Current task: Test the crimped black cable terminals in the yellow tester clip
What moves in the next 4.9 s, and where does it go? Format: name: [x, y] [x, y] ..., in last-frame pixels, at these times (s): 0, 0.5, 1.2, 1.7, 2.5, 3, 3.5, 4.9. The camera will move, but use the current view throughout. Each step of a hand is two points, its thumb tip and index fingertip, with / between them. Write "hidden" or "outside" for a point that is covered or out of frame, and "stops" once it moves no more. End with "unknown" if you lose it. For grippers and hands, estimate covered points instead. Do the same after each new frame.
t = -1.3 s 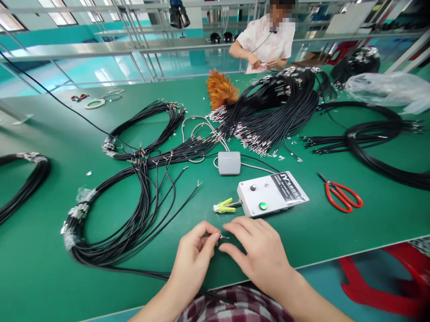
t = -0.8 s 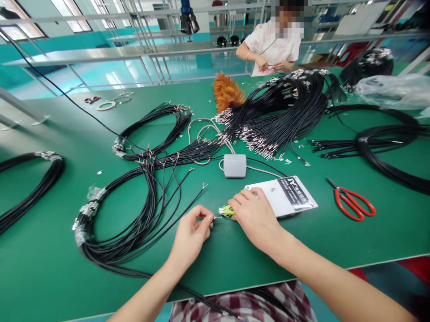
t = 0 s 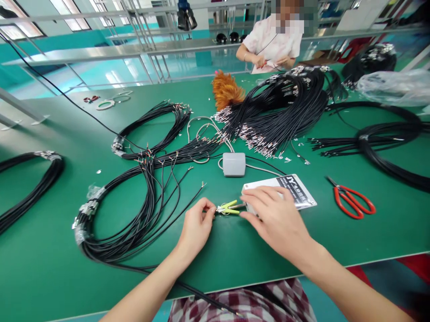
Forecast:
black cable with stripped end: [134, 259] [133, 261] [150, 249] [136, 257] hidden hidden hidden hidden
left hand: [217, 208]/[214, 214] [212, 211]/[209, 217] [220, 307]/[228, 319] [189, 224]/[189, 213] [179, 224]/[182, 229] [227, 247]/[231, 253] [224, 237]/[225, 243] [225, 248]/[228, 265]
right hand: [243, 210]/[241, 202] [273, 220]/[271, 227] [260, 248]/[254, 248] [252, 252]/[244, 251] [251, 251]/[246, 250] [250, 241]/[244, 240] [239, 255]/[232, 233] [231, 254]/[235, 258]

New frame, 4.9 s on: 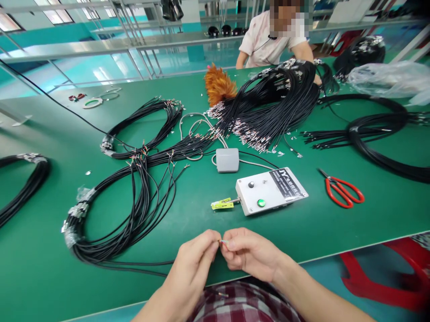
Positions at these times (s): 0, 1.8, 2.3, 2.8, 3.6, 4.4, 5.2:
black cable with stripped end: [134, 264] hidden hidden hidden [114, 272] [122, 271] [115, 273]

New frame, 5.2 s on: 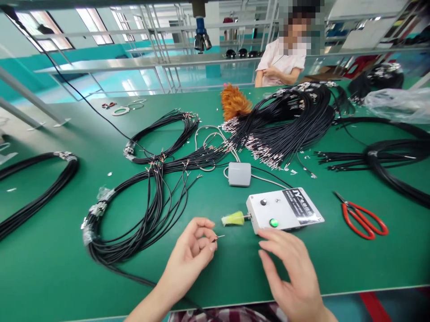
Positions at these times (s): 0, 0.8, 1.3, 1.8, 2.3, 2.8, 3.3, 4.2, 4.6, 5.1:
black cable with stripped end: [131, 277] [137, 220] hidden hidden hidden hidden hidden hidden hidden hidden
black cable with stripped end: hidden [135, 277] [136, 271] [138, 269] [140, 269] [139, 269] [135, 269] [136, 270] stops
left hand: [219, 238]/[214, 229] [151, 195]/[153, 198] [215, 263]/[219, 274] [216, 255]/[218, 270] [217, 255]/[217, 274] [217, 254]/[219, 273] [216, 258]/[212, 275] [218, 255]/[217, 269] [219, 256]/[217, 270] [219, 259]/[215, 275]
right hand: [267, 252]/[260, 246] [238, 250]/[236, 238] [238, 253]/[232, 258] [223, 264]/[222, 263] [224, 252]/[223, 257] [228, 244]/[224, 252] [224, 247]/[221, 255] [225, 251]/[222, 254] [222, 258]/[222, 258] [225, 256]/[223, 260]

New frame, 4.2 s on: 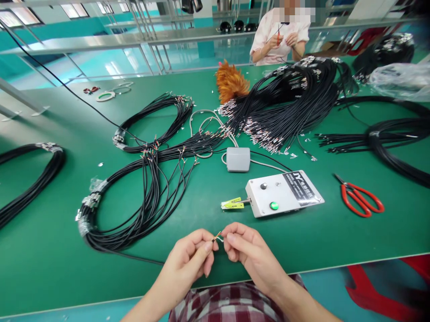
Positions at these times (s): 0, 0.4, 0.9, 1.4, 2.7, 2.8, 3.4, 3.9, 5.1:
black cable with stripped end: [134, 258] [135, 258] [137, 258] [137, 257] [135, 256] [135, 258] [139, 256] [139, 262] [140, 249]
left hand: [218, 239]/[217, 251] [219, 240]/[217, 252] [219, 243]/[216, 257] [217, 241]/[216, 253] [221, 234]/[220, 238] [218, 234]/[220, 239] [219, 235]/[226, 242] [221, 233]/[222, 247] [218, 203]/[219, 212]
right hand: [225, 235]/[222, 238] [222, 242]/[222, 242] [226, 239]/[224, 243] [219, 240]/[220, 239] [217, 238]/[220, 247] [219, 237]/[221, 248] [230, 235]/[228, 244] [223, 236]/[230, 246] [235, 204]/[237, 205]

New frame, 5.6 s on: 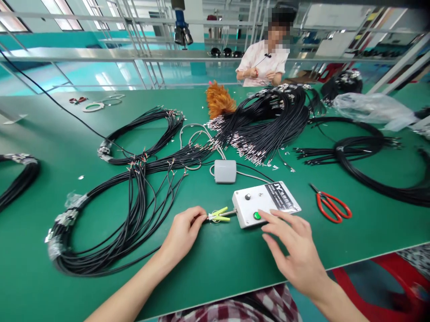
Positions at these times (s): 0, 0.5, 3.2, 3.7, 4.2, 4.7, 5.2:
black cable with stripped end: [121, 269] [92, 298] hidden hidden hidden hidden hidden
taped bundle of black cables: [86, 264] [86, 264] [137, 236] [68, 253] [72, 249] [92, 265] [92, 265]
black cable with stripped end: hidden hidden hidden hidden hidden [129, 261] [121, 304]
left hand: [206, 215]/[207, 224] [192, 222]/[193, 229] [191, 249]/[191, 232] [130, 257]/[137, 253] [127, 257]/[120, 274] [214, 273]/[216, 283] [218, 267]/[225, 266]
right hand: [267, 232]/[262, 230] [263, 241]/[257, 239] unknown

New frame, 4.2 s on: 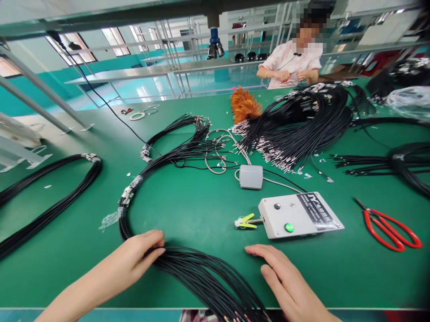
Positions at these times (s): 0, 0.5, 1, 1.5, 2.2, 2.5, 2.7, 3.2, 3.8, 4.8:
taped bundle of black cables: [128, 233] [141, 248] stops
black cable with stripped end: hidden [166, 250] [162, 287] [162, 286] [160, 287] [159, 288] [159, 288] [159, 285] [160, 282] [158, 278]
left hand: [163, 247]/[158, 260] [240, 278]/[242, 289] [245, 272]/[252, 273] [253, 268]/[259, 283] [251, 264]/[256, 275] [252, 266]/[257, 276] [254, 267]/[252, 283] [257, 261]/[246, 274] [258, 263]/[246, 273] [252, 260]/[243, 273]
right hand: [261, 268]/[247, 252] [273, 254]/[254, 247] [259, 262]/[258, 271] [262, 252]/[260, 261] [257, 257]/[259, 266] [255, 260]/[257, 263] [257, 262]/[258, 267] [259, 264]/[257, 260] [249, 260]/[249, 262] [250, 262]/[248, 267]

